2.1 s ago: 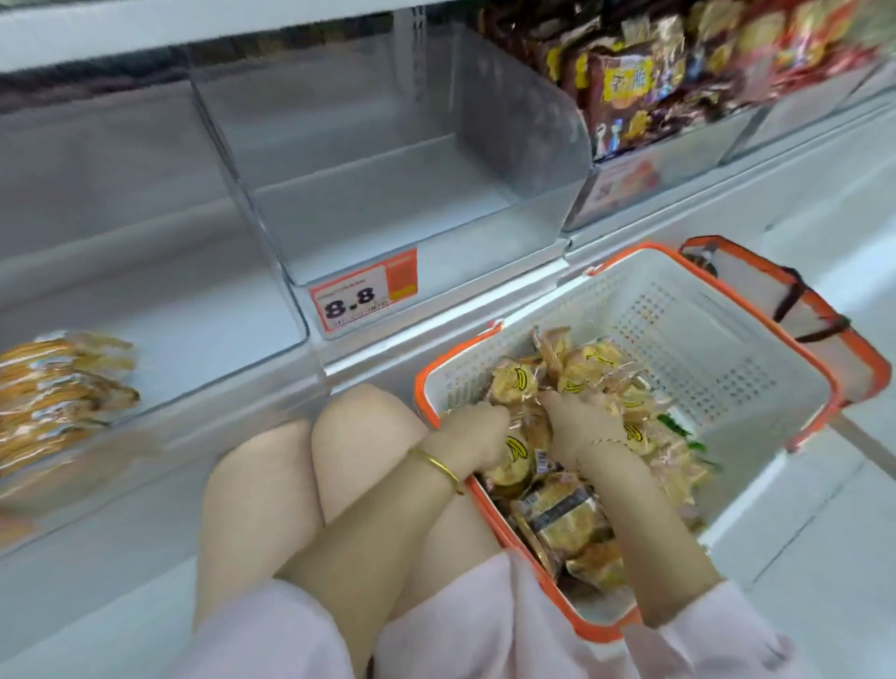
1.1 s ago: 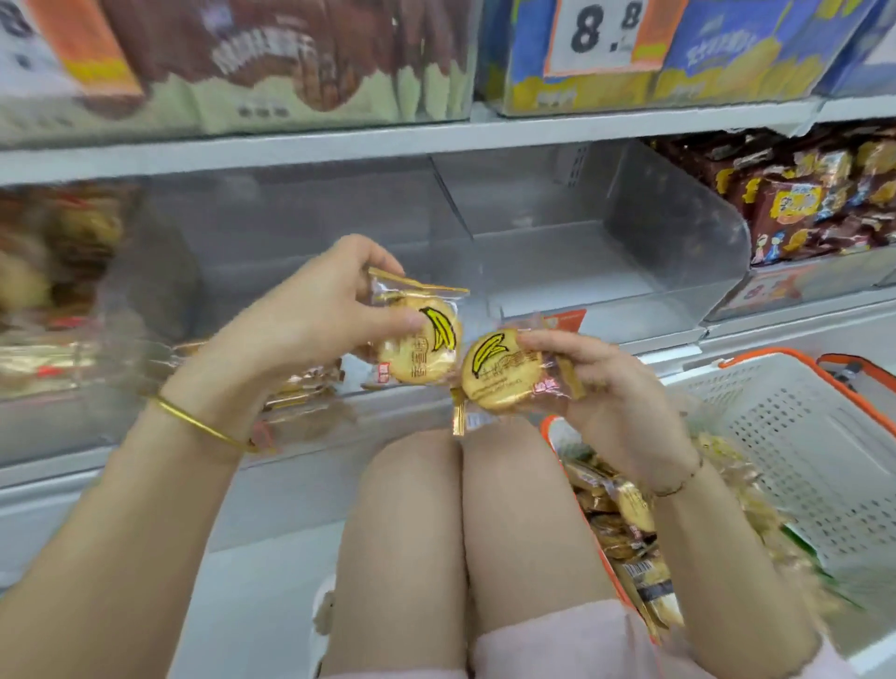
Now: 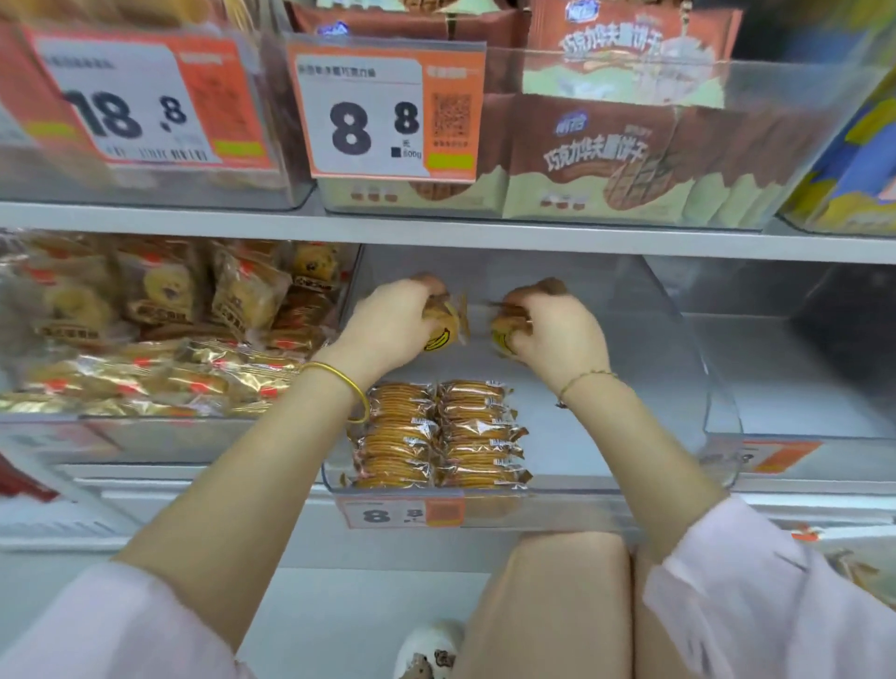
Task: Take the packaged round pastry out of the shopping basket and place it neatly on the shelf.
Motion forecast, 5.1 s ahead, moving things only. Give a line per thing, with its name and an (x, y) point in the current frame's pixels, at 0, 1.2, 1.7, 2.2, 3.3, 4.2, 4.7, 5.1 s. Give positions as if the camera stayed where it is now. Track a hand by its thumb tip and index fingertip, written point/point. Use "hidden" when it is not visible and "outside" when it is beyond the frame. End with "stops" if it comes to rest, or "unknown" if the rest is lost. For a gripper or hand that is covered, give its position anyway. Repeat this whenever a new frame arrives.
round pastry in banana-print wrapper: (441, 326) hidden hidden (408, 381) stops
round pastry in banana-print wrapper: (508, 330) (461, 375) (473, 378) stops
round pastry in banana-print wrapper: outside outside outside outside (874, 608) (543, 410) (440, 313) (432, 355)
round pastry in banana-print wrapper: outside outside outside outside outside (661, 447) (505, 323) (473, 356)
left hand: (433, 321)/(442, 297) (429, 376)/(420, 363) (471, 379)/(455, 354) (881, 608)/(863, 582) (841, 594)/(851, 562) (519, 363)/(542, 328) (415, 308)/(443, 280) (403, 344)/(416, 318)
right hand: (510, 323)/(501, 299) (465, 371)/(455, 350) (516, 369)/(494, 329) outside/(888, 545) outside (659, 428)/(658, 403) (523, 330)/(515, 307) (493, 351)/(479, 337)

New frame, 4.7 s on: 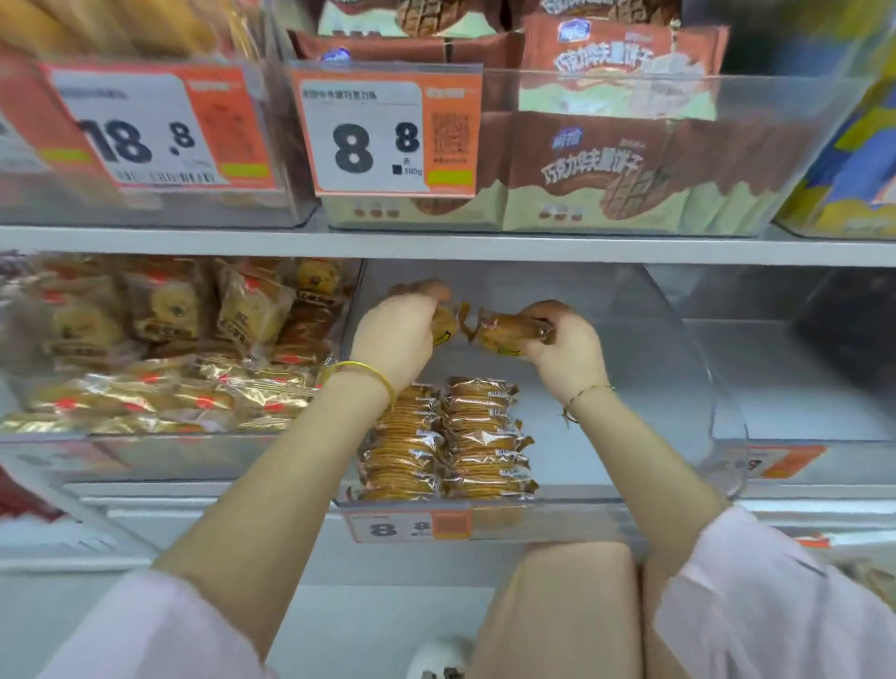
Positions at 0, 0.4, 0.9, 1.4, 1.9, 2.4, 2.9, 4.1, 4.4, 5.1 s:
round pastry in banana-print wrapper: (442, 325) (436, 367) (434, 371) (431, 375) stops
round pastry in banana-print wrapper: (507, 333) (476, 367) (463, 372) (464, 367) (472, 371) stops
round pastry in banana-print wrapper: hidden hidden hidden hidden hidden hidden (837, 677) (488, 379) (445, 330) hidden
round pastry in banana-print wrapper: (821, 614) (821, 614) (821, 614) (821, 614) (821, 614) (821, 614) (837, 613) (616, 410) (511, 334) (470, 355)
left hand: (417, 320)/(444, 292) (406, 356)/(418, 330) (413, 374)/(420, 356) (425, 373)/(430, 353) (785, 520)/(818, 493) (805, 649)/(803, 647) (772, 657)/(771, 648) (456, 367)/(470, 346) (407, 340)/(405, 301) (413, 348)/(414, 335)
right hand: (525, 339)/(517, 317) (496, 361)/(482, 348) (474, 361)/(465, 355) (484, 352)/(477, 335) (890, 518)/(860, 488) (891, 631)/(866, 598) (843, 620)/(863, 595) (630, 409)/(646, 381) (541, 337)/(534, 313) (497, 352)/(476, 354)

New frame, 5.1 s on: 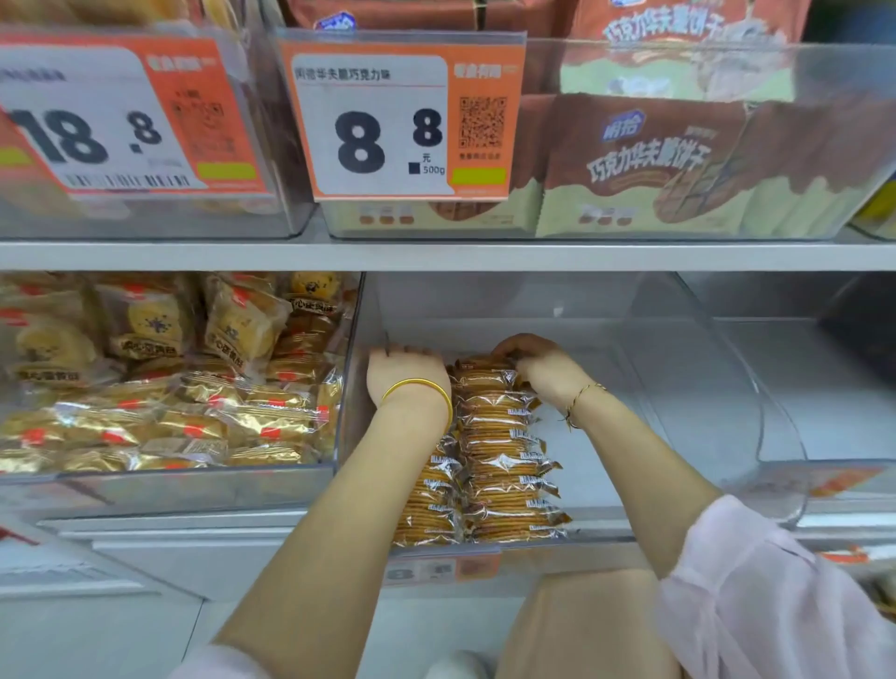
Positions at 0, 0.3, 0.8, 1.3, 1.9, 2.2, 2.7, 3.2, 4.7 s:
round pastry in banana-print wrapper: hidden hidden hidden hidden hidden hidden hidden outside (568, 462)
round pastry in banana-print wrapper: outside outside outside outside outside outside outside outside (711, 530)
left hand: (422, 361)/(422, 345) (434, 383)/(428, 348) (448, 381)/(424, 347) (454, 386)/(425, 348) (455, 393)/(424, 351) (472, 396)/(442, 350) outside outside/(858, 677) (537, 448)/(549, 412)
right hand: (513, 362)/(490, 364) (494, 363)/(477, 357) (515, 355)/(488, 356) (492, 356)/(469, 354) (496, 351)/(480, 344) (524, 339)/(504, 329) outside outside (695, 485)/(708, 435)

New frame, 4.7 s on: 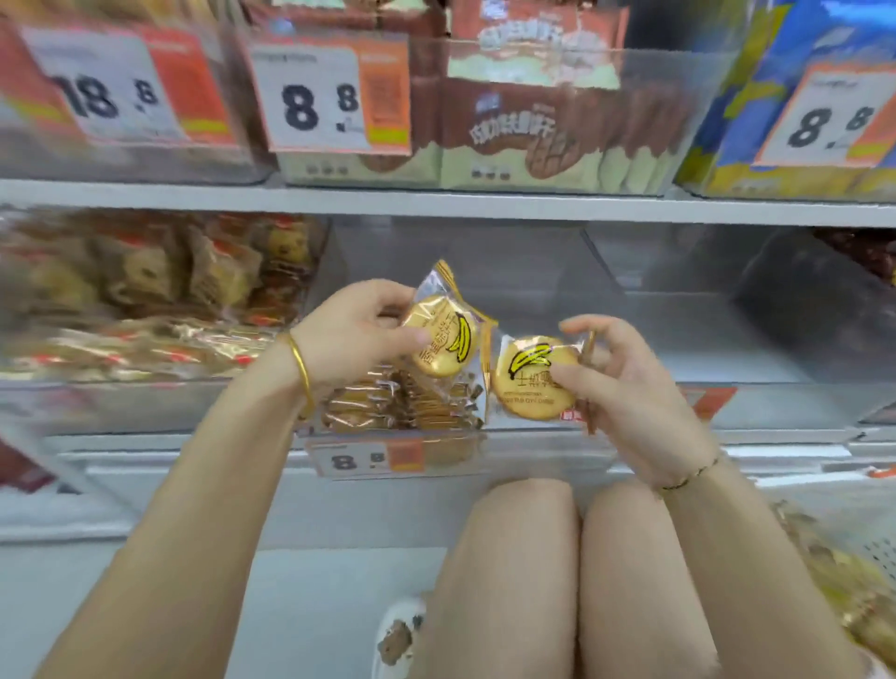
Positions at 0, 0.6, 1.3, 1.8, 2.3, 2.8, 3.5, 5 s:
round pastry in banana-print wrapper: (442, 336) (392, 259) hidden hidden hidden (384, 309) stops
round pastry in banana-print wrapper: (535, 377) (473, 298) (435, 305) (415, 308) (415, 308) (424, 307) stops
left hand: (437, 346)/(451, 323) (380, 259)/(382, 228) (375, 315)/(384, 290) (379, 318)/(374, 295) (375, 317)/(371, 296) (653, 402)/(679, 385) (720, 613)/(713, 603) (582, 367)/(621, 370)
right hand: (555, 374)/(563, 336) (486, 307)/(485, 292) (444, 301)/(434, 296) (418, 318)/(410, 302) (419, 314)/(419, 286) (721, 425)/(698, 386) (764, 623)/(763, 588) (693, 449)/(691, 393)

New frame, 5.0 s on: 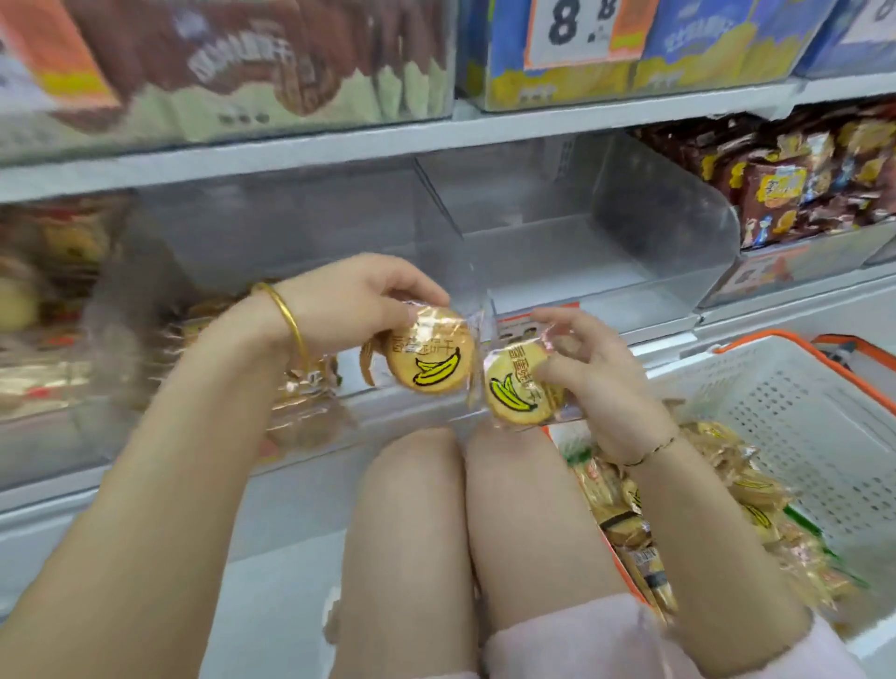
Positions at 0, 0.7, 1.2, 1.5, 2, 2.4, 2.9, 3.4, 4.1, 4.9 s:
round pastry in banana-print wrapper: (428, 351) (207, 231) (204, 249) (203, 261) (199, 281) hidden hidden hidden hidden hidden
round pastry in banana-print wrapper: (521, 382) (287, 243) (260, 278) (268, 272) stops
round pastry in banana-print wrapper: hidden hidden hidden hidden hidden hidden hidden hidden (643, 419) (253, 330)
round pastry in banana-print wrapper: hidden hidden hidden hidden hidden hidden (652, 487) (673, 479) (705, 441) (363, 360)
left hand: (406, 316)/(441, 310) (187, 243)/(200, 213) (204, 284)/(195, 264) (203, 290)/(205, 267) (515, 362)/(529, 361) (619, 473)/(627, 473) (599, 519)/(616, 533) (602, 521)/(616, 496) (608, 411)/(619, 404) (252, 307)/(278, 296)
right hand: (530, 371)/(519, 318) (299, 231)/(288, 220) (283, 268)/(264, 257) (301, 262)/(277, 233) (573, 347)/(537, 323) (712, 477)/(690, 462) (666, 487)/(643, 472) (684, 471)/(670, 459) (704, 427)/(724, 411) (395, 327)/(383, 298)

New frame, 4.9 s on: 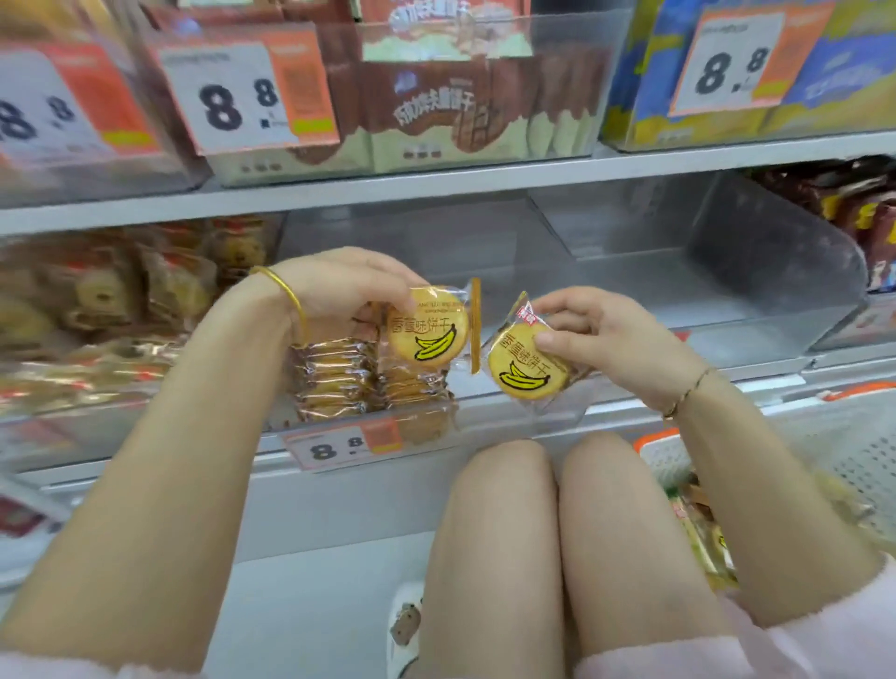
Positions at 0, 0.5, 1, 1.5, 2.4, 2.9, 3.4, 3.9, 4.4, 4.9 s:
round pastry in banana-print wrapper: (427, 328) (336, 239) (352, 269) (353, 272) (356, 278) (344, 276) (329, 275) hidden hidden hidden
round pastry in banana-print wrapper: (526, 360) (422, 247) (381, 262) (384, 265) (383, 269) (377, 272) (374, 267) hidden hidden hidden
round pastry in banana-print wrapper: (893, 662) (893, 662) (893, 662) (893, 662) (893, 662) (893, 662) (893, 662) (893, 662) (852, 639) (814, 617)
left hand: (411, 310)/(434, 302) (337, 248)/(328, 235) (330, 283)/(333, 256) (321, 275)/(343, 260) (331, 281)/(335, 262) (346, 310)/(335, 270) (424, 290)/(427, 262) (784, 530)/(782, 523) outside/(845, 597) (800, 649)/(820, 588)
right hand: (530, 337)/(522, 311) (437, 249)/(435, 229) (401, 263)/(393, 254) (397, 265)/(385, 262) (403, 263)/(397, 263) (397, 267)/(406, 269) (473, 257)/(474, 244) (844, 540)/(820, 523) (881, 658)/(856, 645) outside/(844, 656)

